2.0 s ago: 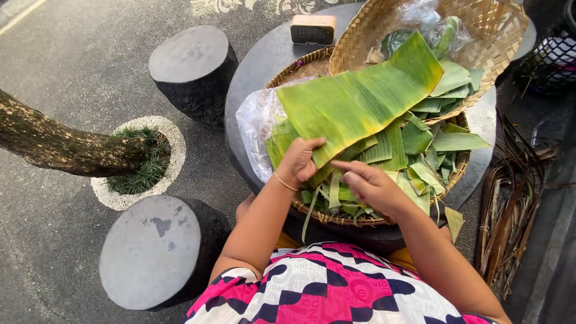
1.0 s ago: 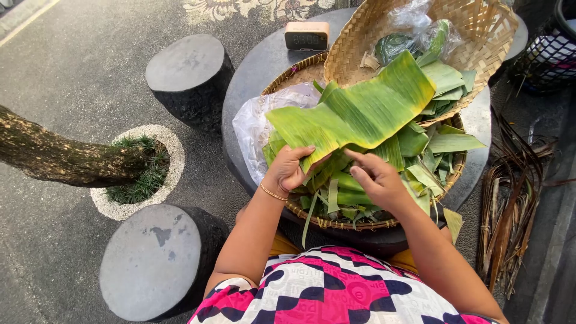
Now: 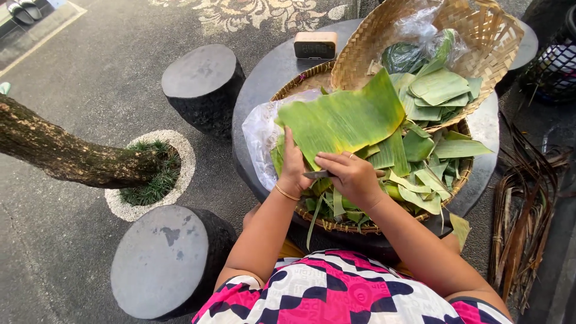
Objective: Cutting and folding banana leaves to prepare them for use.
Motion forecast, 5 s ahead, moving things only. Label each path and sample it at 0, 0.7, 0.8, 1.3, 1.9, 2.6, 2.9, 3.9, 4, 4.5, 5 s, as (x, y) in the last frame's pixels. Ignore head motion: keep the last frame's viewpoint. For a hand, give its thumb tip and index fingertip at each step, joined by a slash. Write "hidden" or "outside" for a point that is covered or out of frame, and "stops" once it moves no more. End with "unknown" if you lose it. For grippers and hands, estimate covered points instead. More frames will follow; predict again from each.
small dark knife: (319, 175) (357, 162) (356, 160) hidden hidden (361, 159) (358, 171) (437, 133) (410, 140) (322, 187) (364, 111)
long yellow-edged banana leaf: (340, 121) (337, 117) (339, 118) (349, 116) (333, 122) (313, 128) (316, 128) (284, 142) (303, 139) (309, 130) (332, 151)
left hand: (287, 124)/(317, 126) (315, 137)/(312, 137) (316, 136)/(314, 134) (320, 136)/(318, 135) (299, 138)/(298, 142) (300, 148)/(297, 147) (313, 145)/(304, 161) (284, 141)/(280, 140) (299, 142)/(297, 144) (309, 148)/(311, 161) (323, 168)/(329, 170)
right hand: (328, 168)/(316, 159) (356, 156)/(350, 143) (355, 155)/(350, 141) (359, 159)/(367, 136) (385, 121)/(385, 133) (361, 161)/(342, 156) (357, 165)/(350, 152) (426, 108)/(423, 124) (388, 122)/(384, 137) (326, 179)/(318, 173) (366, 131)/(362, 130)

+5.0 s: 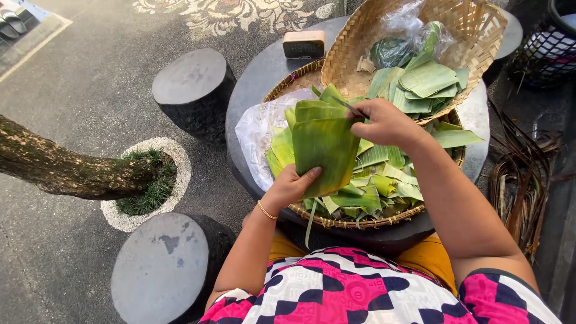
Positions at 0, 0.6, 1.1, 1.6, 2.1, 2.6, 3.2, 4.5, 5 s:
small dark knife: (353, 110) hidden hidden (409, 127) (414, 120) (378, 119) hidden (396, 168) (398, 174)
long yellow-edged banana leaf: (324, 151) (240, 138) (318, 134) (336, 140) (338, 152) (320, 187) (334, 162) (309, 223) (350, 136)
left hand: (316, 168)/(323, 170) (244, 137)/(250, 135) (302, 131)/(312, 132) (309, 150)/(296, 133) (296, 165)/(294, 161) (324, 151)/(336, 158) (348, 146)/(348, 143) (342, 201)/(348, 200) (371, 205)/(372, 174)
right hand: (356, 129)/(352, 129) (414, 145)/(408, 143) (352, 145)/(349, 154) (379, 122)/(381, 118) (382, 125)/(383, 123) (360, 146)/(353, 145) (362, 152)/(352, 151) (397, 176)/(384, 160) (371, 173)/(373, 174)

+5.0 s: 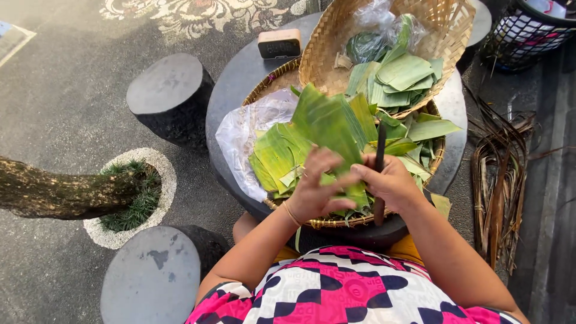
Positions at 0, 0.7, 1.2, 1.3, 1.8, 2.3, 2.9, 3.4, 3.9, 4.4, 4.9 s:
small dark knife: (380, 169) (347, 168) hidden hidden hidden hidden (386, 136) (368, 132) (354, 129) (343, 126) (364, 100)
long yellow-edged banana leaf: (331, 135) (329, 146) (338, 154) (340, 166) (338, 193) (310, 171) (341, 135) (388, 82) stops
broad green banana leaf piece: (311, 101) (311, 101) (311, 101) (311, 101) (311, 101) (311, 101) (311, 101) (311, 101) (311, 101) (316, 123) (309, 112)
left hand: (355, 203)/(353, 172) (335, 161)/(331, 157) (339, 174)/(334, 172) (342, 182)/(337, 178) (338, 185)/(337, 187) (290, 151)/(321, 147) (320, 159)/(319, 144) (308, 172)/(313, 161) (303, 183)/(301, 176) (323, 186)/(323, 186) (324, 183)/(321, 171)
right hand: (354, 171)/(357, 171) (354, 170)/(340, 154) (350, 180)/(341, 171) (352, 183)/(345, 179) (351, 187)/(335, 176) (370, 156)/(380, 142) (359, 137)/(367, 136) (435, 181)/(433, 171) (402, 157)/(396, 152) (346, 147)/(352, 142) (351, 114)/(355, 106)

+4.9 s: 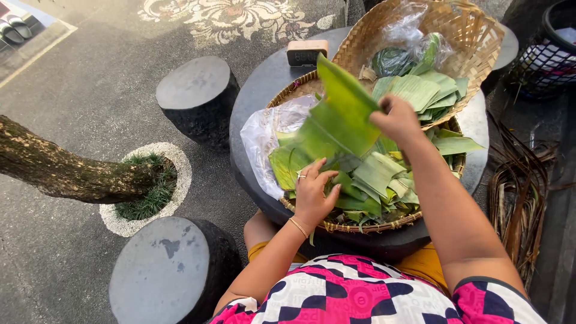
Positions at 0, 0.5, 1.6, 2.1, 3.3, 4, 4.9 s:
small dark knife: (385, 106) hidden hidden (362, 109) (329, 111) hidden (442, 120)
broad green banana leaf piece: (342, 110) (301, 130) (343, 159) (339, 162) (338, 170) (326, 163) (240, 149)
left hand: (339, 186)/(337, 173) (308, 140)/(299, 135) (311, 160)/(318, 154) (306, 156)/(315, 157) (309, 149)/(314, 146) (316, 164)/(314, 164) (230, 152)/(234, 151)
right hand: (371, 120)/(376, 112) (337, 187)/(334, 190) (378, 133)/(375, 101) (363, 130)/(362, 132) (322, 114)/(332, 113) (347, 141)/(348, 140) (418, 113)/(419, 104)

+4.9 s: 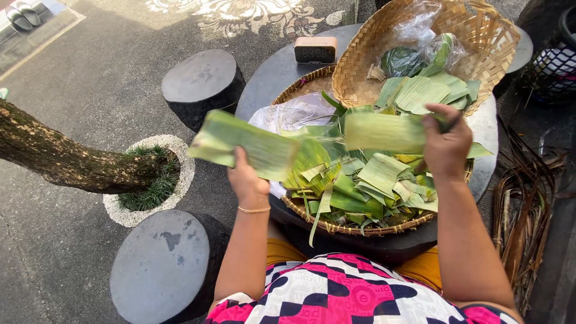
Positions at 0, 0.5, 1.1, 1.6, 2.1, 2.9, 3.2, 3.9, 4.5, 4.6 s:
small dark knife: (449, 124) (393, 164) (365, 200) (355, 198) hidden hidden (383, 165) (359, 182) (343, 159) (342, 160)
broad green banana leaf piece: (245, 146) (297, 130) (312, 146) (337, 167) (326, 171) (327, 179) (328, 184) (330, 159) (328, 176) (329, 177)
pale banana leaf strip: (385, 132) (410, 159) stops
left hand: (234, 149)/(238, 147) (292, 131)/(287, 132) (310, 166)/(308, 153) (318, 187)/(323, 175) (273, 146)/(320, 156) (322, 186)/(318, 173) (323, 192)/(323, 180) (323, 155)/(323, 146) (337, 162)/(333, 158) (338, 163)/(335, 159)
right hand: (425, 116)/(426, 107) (366, 160)/(366, 153) (365, 195)/(351, 173) (360, 195)/(350, 194) (364, 178)/(340, 157) (363, 183)/(345, 150) (369, 167)/(366, 139) (349, 173)/(344, 164) (352, 174)/(340, 165) (350, 178)/(342, 166)

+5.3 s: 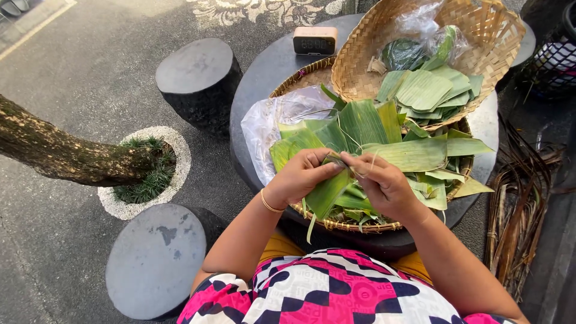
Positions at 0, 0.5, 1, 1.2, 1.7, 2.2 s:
small dark knife: (342, 162) (354, 146) (363, 133) (439, 67) (429, 129) (501, 91)
broad green banana leaf piece: (328, 187) (293, 160) (327, 150) (398, 81) (413, 79) (413, 79)
pale banana leaf strip: (407, 155) (407, 155) (407, 155) (407, 155) (394, 139) (448, 101)
left hand: (340, 166)/(341, 170) (264, 138)/(302, 135) (285, 148)/(319, 143) (285, 148)/(319, 142) (359, 144)/(356, 108) (369, 139)/(369, 115)
right hand: (356, 173)/(344, 157) (378, 165)/(385, 164) (347, 140)/(348, 135) (416, 88)/(424, 76) (426, 136)/(426, 127) (469, 91)/(469, 85)

